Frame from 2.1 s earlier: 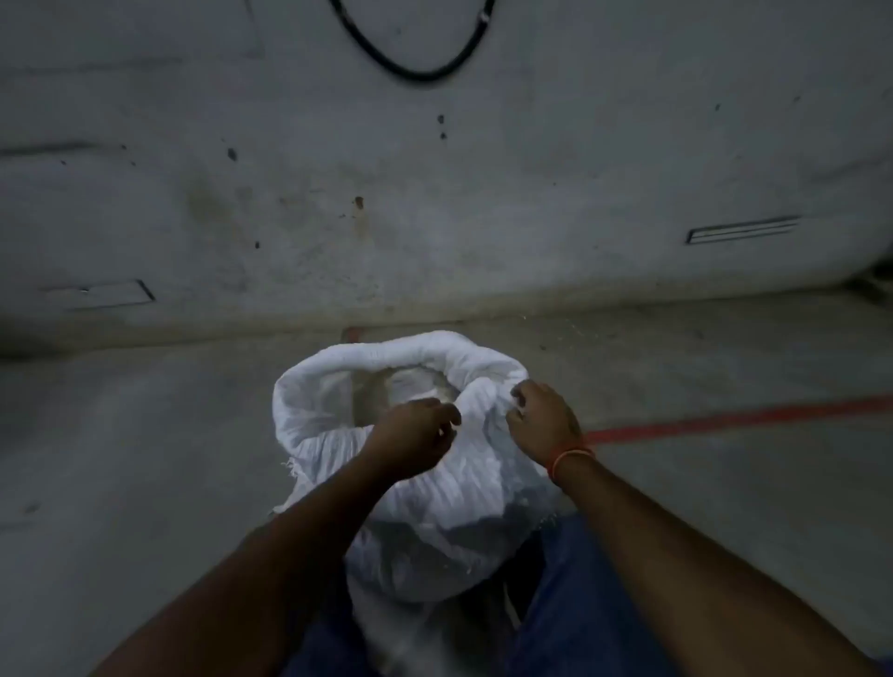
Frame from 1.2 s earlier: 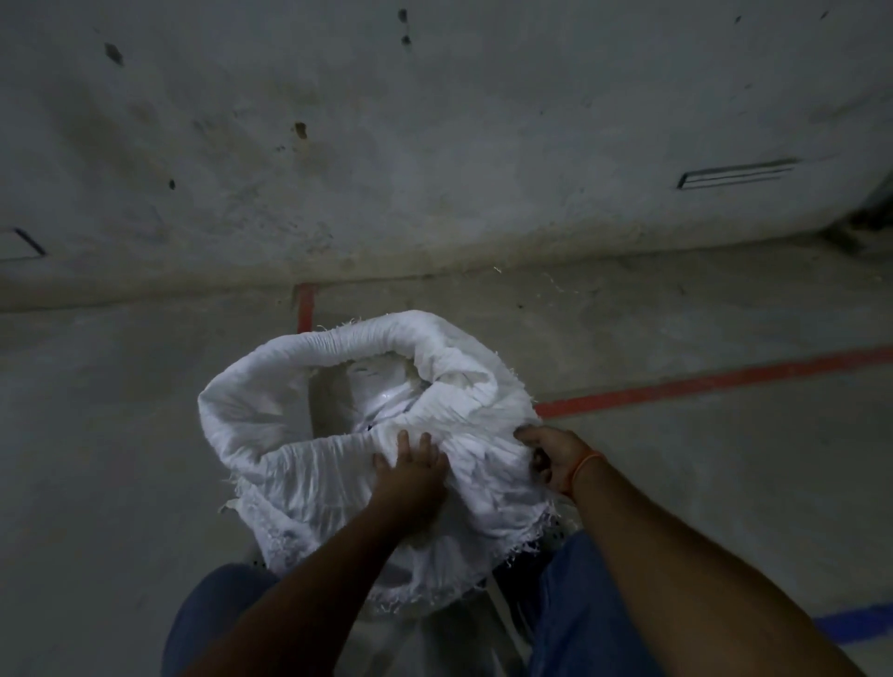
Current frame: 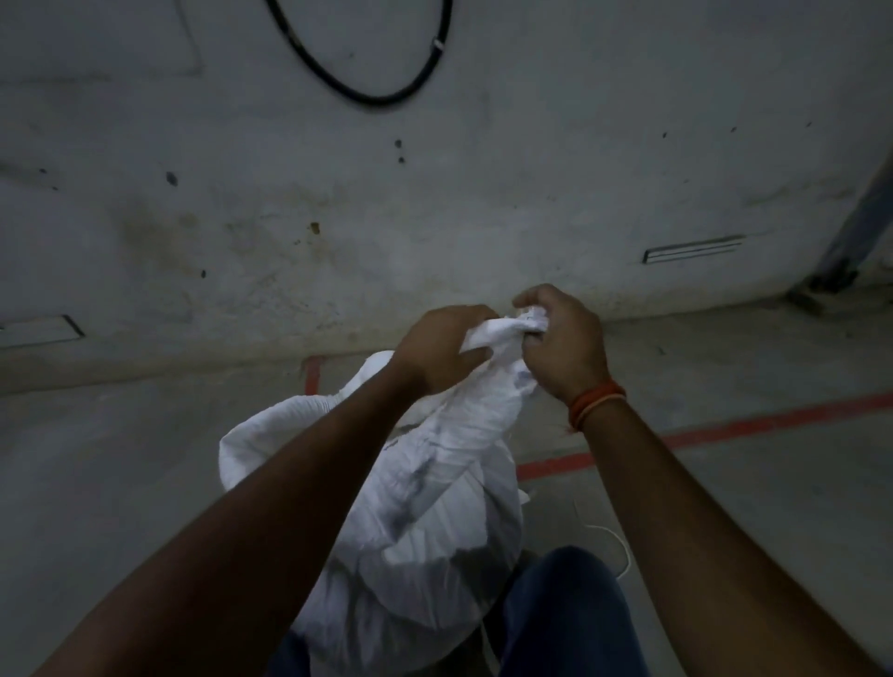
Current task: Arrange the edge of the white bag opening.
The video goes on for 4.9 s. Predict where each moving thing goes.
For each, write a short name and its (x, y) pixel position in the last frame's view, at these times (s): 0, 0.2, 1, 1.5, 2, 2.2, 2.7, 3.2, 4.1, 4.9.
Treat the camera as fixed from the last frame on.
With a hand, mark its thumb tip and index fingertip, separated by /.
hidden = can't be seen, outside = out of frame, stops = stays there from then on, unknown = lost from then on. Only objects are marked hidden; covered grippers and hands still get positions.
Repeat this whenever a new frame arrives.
white woven sack: (405, 510) (412, 503) (409, 473) (411, 475) (398, 468) (401, 482) (399, 490) (379, 469) (387, 456) (380, 470)
left hand: (487, 347)/(495, 321) (463, 314)/(473, 310) (458, 267)/(473, 275) (469, 315)/(458, 303) (402, 266)/(390, 303) (415, 267)/(420, 292) (385, 336)/(394, 329) (373, 289)/(368, 319) (407, 282)/(408, 297) (337, 369)/(325, 374)
right hand: (537, 333)/(519, 315) (493, 370)/(498, 362) (515, 241)/(517, 229) (519, 231)/(530, 189) (450, 295)/(472, 275) (425, 298)/(427, 289) (499, 243)/(473, 286) (504, 249)/(477, 249) (390, 301)/(385, 297) (448, 308)/(443, 304)

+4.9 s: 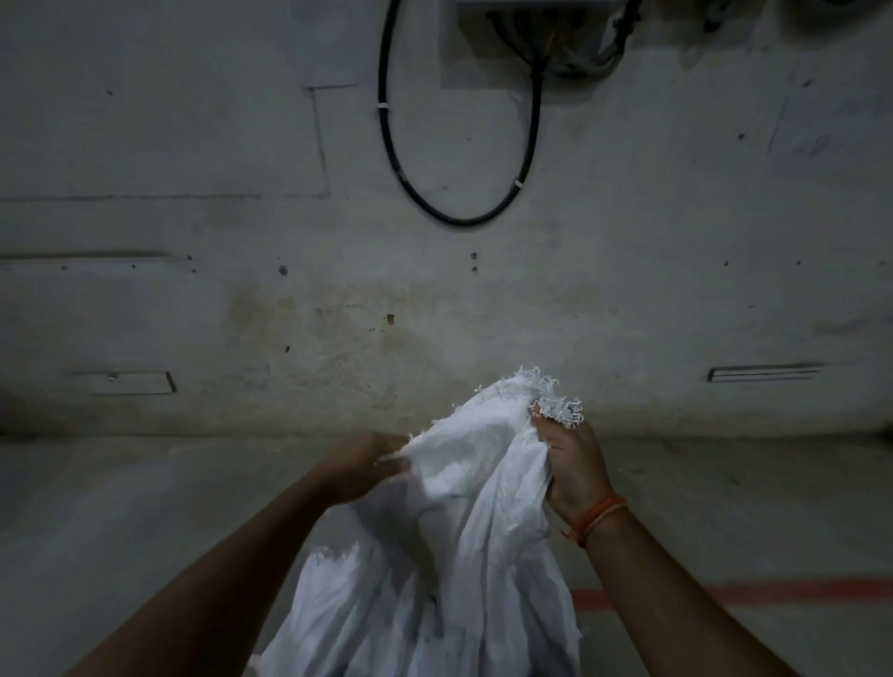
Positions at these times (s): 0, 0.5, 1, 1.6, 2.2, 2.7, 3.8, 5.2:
white woven sack: (446, 572) (434, 554) (449, 550) (453, 552) (448, 530) (424, 518) (414, 533) (418, 509)
left hand: (416, 461)/(402, 464) (462, 368)/(465, 372) (453, 356)/(455, 358) (479, 471)/(489, 415) (464, 386)/(449, 401) (458, 399)/(455, 373) (375, 404)/(380, 396) (426, 363)/(437, 384)
right hand: (526, 417)/(520, 411) (508, 399)/(493, 396) (518, 397)/(503, 399) (524, 401)/(494, 402) (526, 390)/(523, 385) (461, 404)/(457, 389) (456, 389)/(452, 387) (450, 365)/(437, 374)

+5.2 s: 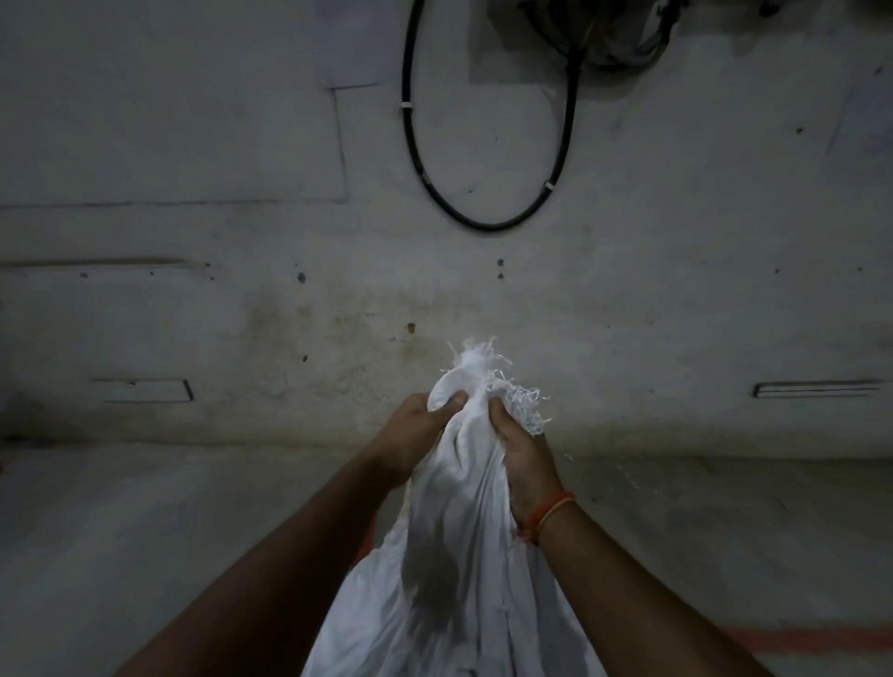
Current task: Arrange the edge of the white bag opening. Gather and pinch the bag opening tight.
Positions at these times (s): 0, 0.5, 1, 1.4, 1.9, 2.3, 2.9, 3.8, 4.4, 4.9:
white woven sack: (453, 565) (462, 558) (476, 573) (483, 618) (475, 659) (456, 634) (465, 649) (462, 644) (465, 623) (463, 627)
left hand: (461, 392)/(473, 415) (430, 391)/(417, 373) (498, 468)/(484, 439) (488, 457)/(487, 439) (494, 453)/(491, 451) (501, 599)/(477, 521) (484, 570)/(481, 554) (500, 636)/(496, 585) (485, 558)/(478, 527) (494, 543)/(487, 545)
right hand: (489, 395)/(472, 402) (490, 387)/(475, 401) (462, 389)/(451, 387) (480, 453)/(482, 435) (478, 515)/(470, 511) (466, 522)/(462, 519) (458, 608)/(467, 556) (472, 583)/(475, 574) (468, 524)/(481, 521) (493, 523)/(493, 517)

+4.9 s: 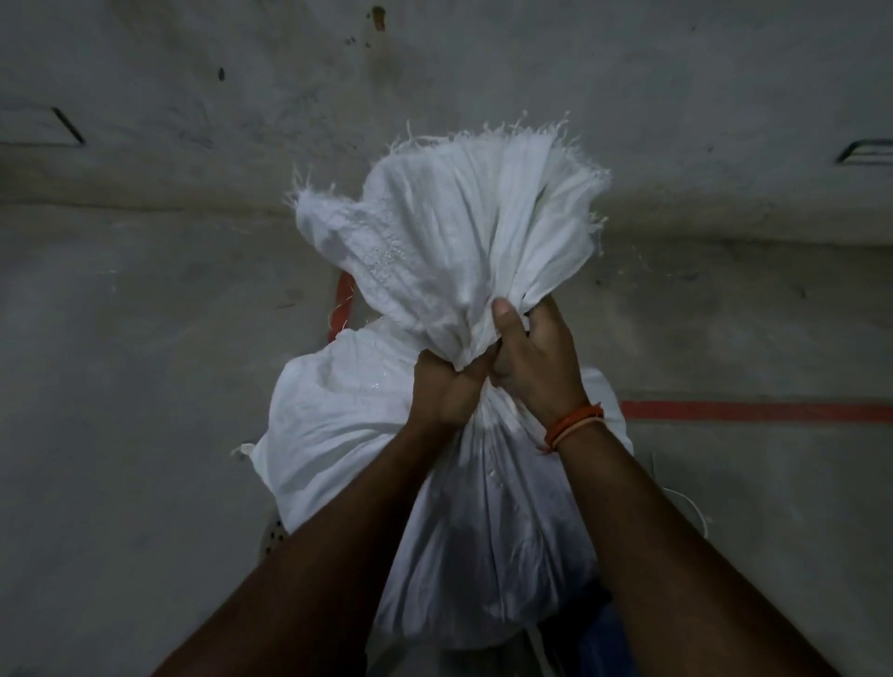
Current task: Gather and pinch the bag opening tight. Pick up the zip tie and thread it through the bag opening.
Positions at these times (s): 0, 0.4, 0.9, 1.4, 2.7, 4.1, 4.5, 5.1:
white woven sack: (449, 426) (450, 438) (448, 438) (447, 439) (450, 437) (420, 397) stops
white zip tie: (691, 503) (691, 503) (691, 503) (691, 503) (691, 503) (691, 503) (691, 503) (714, 518)
left hand: (501, 328)/(486, 329) (481, 331)/(477, 319) (470, 336)/(477, 332) (466, 337)/(480, 353) (514, 353)/(501, 347) (708, 355)/(713, 350) (766, 483)/(771, 489) (664, 498)/(657, 494)
right hand: (500, 300)/(500, 293) (480, 333)/(461, 329) (465, 332)/(451, 329) (463, 334)/(447, 346) (463, 321)/(486, 342) (740, 352)/(732, 324) (792, 485)/(782, 473) (656, 538)/(650, 536)

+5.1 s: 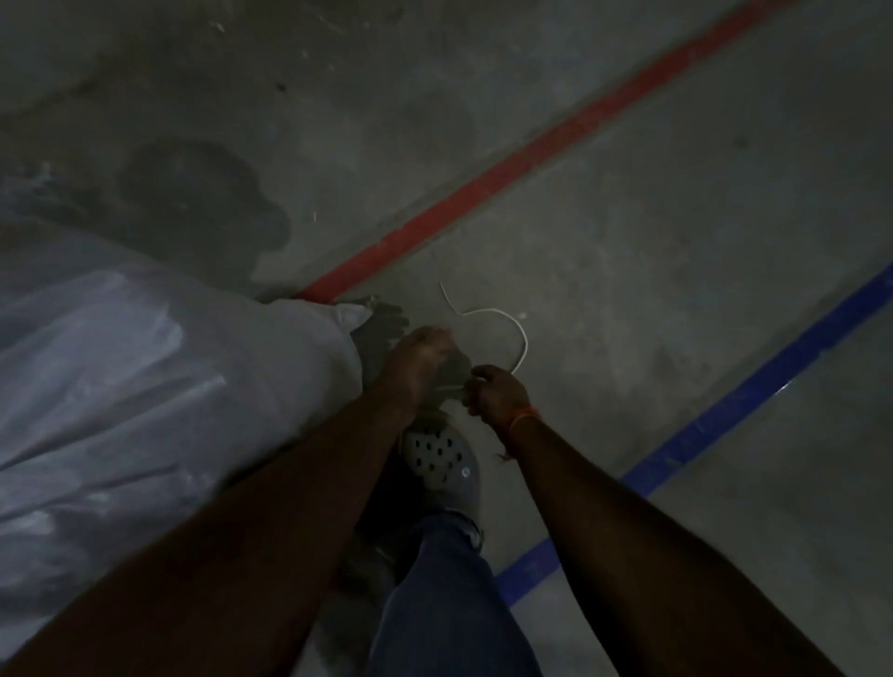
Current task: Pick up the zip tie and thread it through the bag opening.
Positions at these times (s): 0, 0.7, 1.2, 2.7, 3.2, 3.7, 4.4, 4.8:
white woven sack: (119, 412) (119, 412) (119, 412) hidden (103, 427) (118, 429) (154, 429) (152, 433)
white zip tie: (513, 321) (459, 164) hidden hidden outside outside outside outside
left hand: (437, 348)/(439, 342) (408, 267)/(417, 270) outside unknown
right hand: (463, 388)/(465, 381) (437, 306)/(438, 296) unknown

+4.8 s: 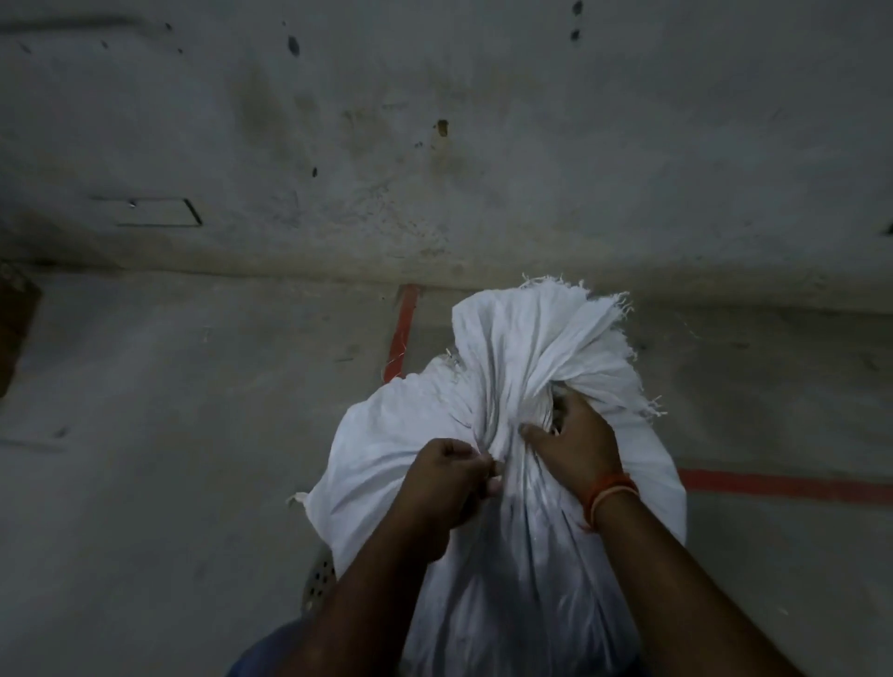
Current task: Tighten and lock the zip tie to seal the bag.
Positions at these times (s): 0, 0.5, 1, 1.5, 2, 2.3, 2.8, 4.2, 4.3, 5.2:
white zip tie: (524, 418) (493, 450) (486, 440) (511, 450) (512, 447) (514, 444) (513, 444) (509, 439) (508, 440) (491, 428)
left hand: (489, 464)/(484, 462) (481, 436)/(495, 447) (466, 422)/(481, 435) (466, 414)/(482, 430) (469, 415)/(487, 430) (473, 416)/(489, 430) (516, 445)/(513, 445) (505, 436)/(509, 445) (510, 427)/(513, 447) (479, 421)/(473, 426)
right hand: (517, 424)/(540, 405) (496, 481)/(497, 461) (511, 483)/(493, 454) (509, 469)/(499, 451) (509, 475)/(507, 458) (508, 475)/(511, 463) (543, 490)/(514, 467) (513, 451)/(519, 418) (508, 448)/(520, 416) (505, 468)/(507, 441)

